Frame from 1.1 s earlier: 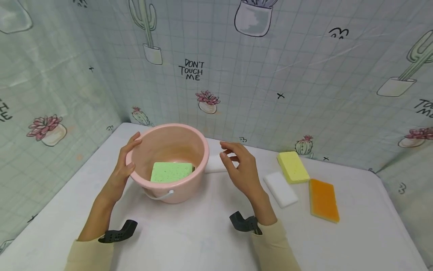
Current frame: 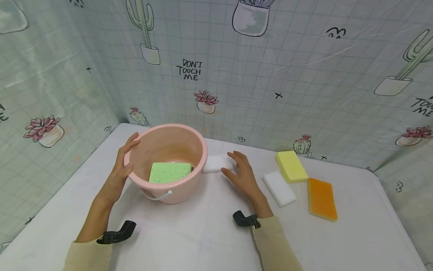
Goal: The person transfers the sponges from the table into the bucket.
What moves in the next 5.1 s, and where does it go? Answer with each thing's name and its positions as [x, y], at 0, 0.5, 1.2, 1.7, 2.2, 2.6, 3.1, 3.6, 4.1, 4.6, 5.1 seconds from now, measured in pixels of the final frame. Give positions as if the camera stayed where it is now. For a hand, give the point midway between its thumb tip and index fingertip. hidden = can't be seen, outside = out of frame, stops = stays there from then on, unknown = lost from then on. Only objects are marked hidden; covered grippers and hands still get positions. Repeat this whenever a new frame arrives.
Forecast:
white rectangular sponge: [216, 163] [216, 163] [216, 166] [216, 166] [220, 158] [226, 148] [230, 139] [228, 138] [216, 141] [204, 145] [188, 143]
right hand: [224, 162] [221, 164] [222, 168] [223, 169] [228, 162] [234, 153] [241, 147] [239, 147] [228, 150] [216, 153] [199, 150]

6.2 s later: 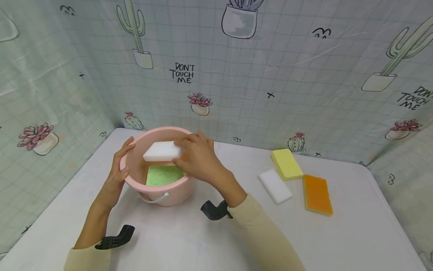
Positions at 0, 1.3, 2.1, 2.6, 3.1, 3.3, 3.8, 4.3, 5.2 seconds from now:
white rectangular sponge: [164, 151] [169, 157] [174, 160] stops
right hand: [172, 153] [172, 151] [197, 148] [221, 154] [248, 159] [255, 159] [268, 158] [283, 157] [291, 165]

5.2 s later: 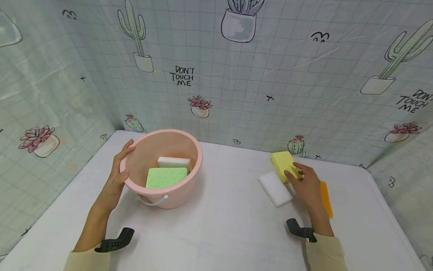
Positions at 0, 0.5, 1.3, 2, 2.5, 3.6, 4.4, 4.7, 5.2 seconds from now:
yellow sponge: [286, 166] [286, 166] [285, 165] [286, 160] [276, 154] [252, 155] [232, 150] [219, 148] [201, 150]
right hand: [290, 168] [289, 172] [290, 171] [292, 164] [282, 162] [260, 164] [241, 160] [228, 159] [211, 159]

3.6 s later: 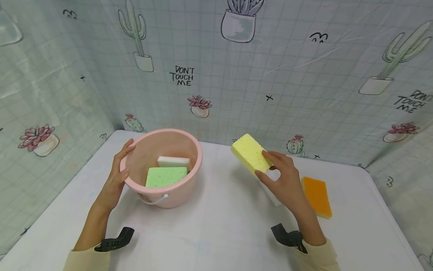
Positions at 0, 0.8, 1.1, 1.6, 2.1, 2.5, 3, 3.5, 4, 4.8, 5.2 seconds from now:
yellow sponge: [252, 154] [232, 149] [219, 147] [202, 149] [186, 151] [175, 152] [161, 159] [155, 169] [154, 169] [163, 174] [163, 174]
right hand: [260, 164] [241, 159] [228, 158] [211, 159] [195, 159] [185, 159] [168, 162] [158, 169] [156, 164] [186, 152] [220, 155]

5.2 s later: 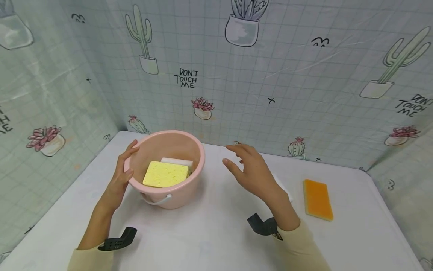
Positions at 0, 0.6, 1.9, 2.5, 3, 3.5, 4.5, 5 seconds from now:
orange sponge: [318, 199] [318, 199] [318, 199] [316, 196] [317, 197] [318, 197] [318, 191] [308, 180]
right hand: [223, 156] [257, 166] [306, 200] [310, 202] [311, 203] [312, 204] [318, 200] [308, 188]

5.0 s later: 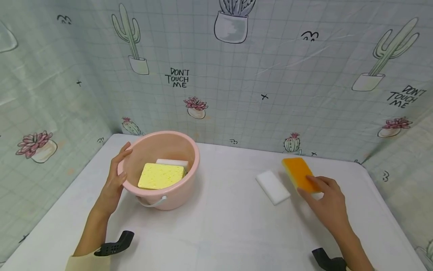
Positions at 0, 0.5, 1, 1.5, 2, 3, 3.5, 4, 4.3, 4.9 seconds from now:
orange sponge: [301, 175] [280, 159] [259, 149] [241, 142] [219, 141] [175, 151] [161, 161] [155, 168] [155, 172] [155, 173]
right hand: [303, 184] [282, 169] [261, 160] [244, 154] [223, 152] [181, 163] [166, 169] stops

